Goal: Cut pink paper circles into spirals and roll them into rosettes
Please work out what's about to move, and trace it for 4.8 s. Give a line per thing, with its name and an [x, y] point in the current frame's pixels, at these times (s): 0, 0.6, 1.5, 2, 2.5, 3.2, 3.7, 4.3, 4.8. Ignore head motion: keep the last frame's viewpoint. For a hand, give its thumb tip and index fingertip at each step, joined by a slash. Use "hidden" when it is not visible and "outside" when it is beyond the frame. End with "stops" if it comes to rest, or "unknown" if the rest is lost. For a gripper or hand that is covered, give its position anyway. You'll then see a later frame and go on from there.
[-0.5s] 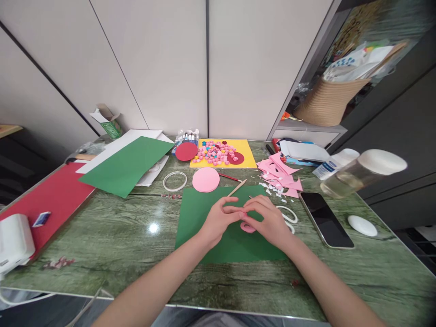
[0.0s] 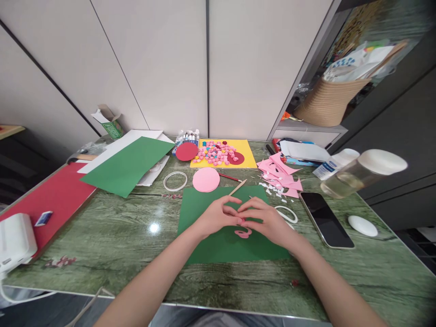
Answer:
pink paper spiral rosette: [243, 229] [245, 223] [245, 221] [245, 219] [244, 217] [244, 223] [246, 219] [245, 222] [244, 218]
left hand: [245, 223]/[241, 204] [246, 214]/[237, 202] [247, 215]/[239, 204] [245, 215]/[238, 203] [243, 212]/[238, 202] [244, 222]/[242, 208] [246, 212]/[239, 205] stops
right hand: [242, 223]/[236, 221] [241, 215]/[243, 214] [241, 216]/[243, 215] [244, 217]/[241, 212] [244, 214]/[243, 211] [243, 223]/[238, 219] [243, 215]/[245, 214] [245, 218]/[241, 215] [243, 217]/[239, 213]

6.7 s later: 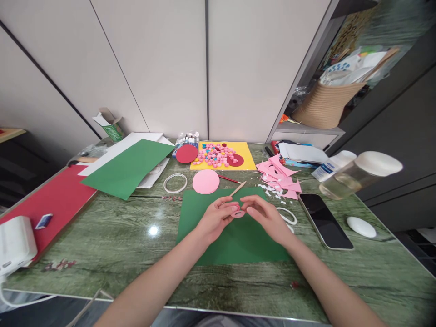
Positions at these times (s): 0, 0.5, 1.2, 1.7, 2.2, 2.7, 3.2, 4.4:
pink paper spiral rosette: [238, 212] [242, 211] [239, 211] [240, 220] stops
left hand: [238, 206]/[231, 199] [238, 207]/[232, 198] [238, 207]/[231, 201] [242, 214]/[238, 203] [244, 216]/[239, 206] stops
right hand: [246, 210]/[241, 203] [244, 210]/[249, 210] [244, 206]/[247, 206] [241, 215]/[236, 211] [241, 217]/[238, 214] [241, 220]/[240, 216] [241, 220]/[236, 218] [242, 220]/[237, 219]

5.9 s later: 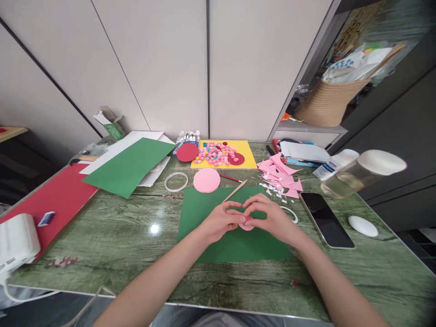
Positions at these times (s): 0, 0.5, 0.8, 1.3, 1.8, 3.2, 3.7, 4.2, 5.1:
pink paper spiral rosette: [246, 223] [246, 224] [244, 217] [242, 231] [242, 216] [241, 227] [243, 217] [240, 223] [241, 221]
left hand: [248, 219]/[242, 207] [248, 220]/[243, 208] [244, 211]/[237, 204] [246, 230]/[244, 215] [242, 210]/[236, 203] [244, 228]/[243, 211] [245, 216]/[241, 204] [244, 223]/[241, 207] [244, 219]/[240, 206]
right hand: [245, 222]/[245, 219] [246, 221]/[240, 221] [244, 214]/[242, 212] [245, 229]/[238, 227] [243, 213]/[238, 210] [244, 226]/[240, 223] [244, 217]/[240, 214] [244, 223]/[240, 220] [244, 220]/[238, 217]

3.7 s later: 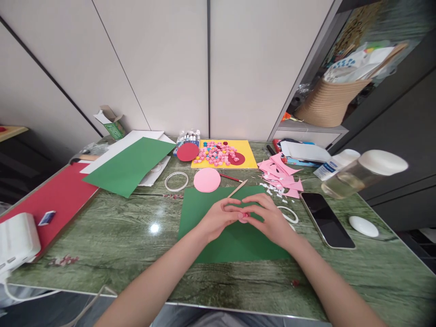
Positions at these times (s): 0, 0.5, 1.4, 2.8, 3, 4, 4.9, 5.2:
right hand: [245, 217]/[241, 213] [245, 223]/[241, 220] [245, 220]/[238, 217] [242, 224]/[239, 222] [242, 218]/[240, 216] [243, 218]/[241, 216] [243, 224]/[241, 223] [245, 217]/[243, 216]

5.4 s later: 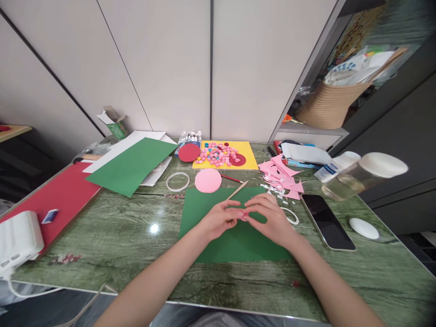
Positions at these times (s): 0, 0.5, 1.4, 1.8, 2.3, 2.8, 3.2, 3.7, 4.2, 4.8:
pink paper spiral rosette: [245, 217] [242, 212] [247, 208] [249, 210] [251, 212] [248, 210] [250, 211] [252, 216] [254, 218] [254, 220]
left hand: [246, 214]/[240, 204] [245, 212]/[239, 199] [246, 215]/[248, 209] [246, 218]/[250, 213] [249, 219]/[255, 210] [247, 216]/[252, 211] [250, 218]/[253, 213] [253, 221]/[254, 218] stops
right hand: [246, 215]/[244, 214] [247, 209]/[245, 206] [253, 213]/[249, 211] [254, 213]/[255, 212] [257, 213]/[256, 213] [256, 214]/[253, 211] [256, 210]/[255, 201] [256, 215]/[253, 211] [256, 218]/[253, 213] [257, 217]/[253, 216]

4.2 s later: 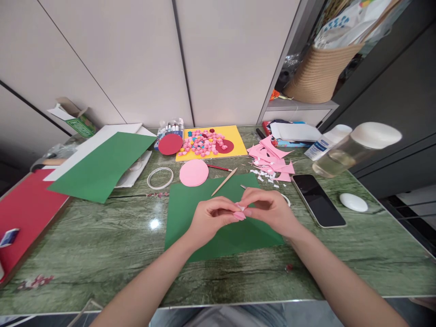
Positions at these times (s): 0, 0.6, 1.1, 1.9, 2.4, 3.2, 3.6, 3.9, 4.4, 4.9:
right hand: [243, 212]/[239, 207] [244, 211]/[240, 210] [244, 214]/[241, 209] [244, 213]/[241, 207] [243, 211]/[241, 207] [245, 206]/[242, 205] [241, 210]/[241, 207] [241, 207]/[243, 210] [241, 204]/[244, 210] [245, 195]/[247, 204]

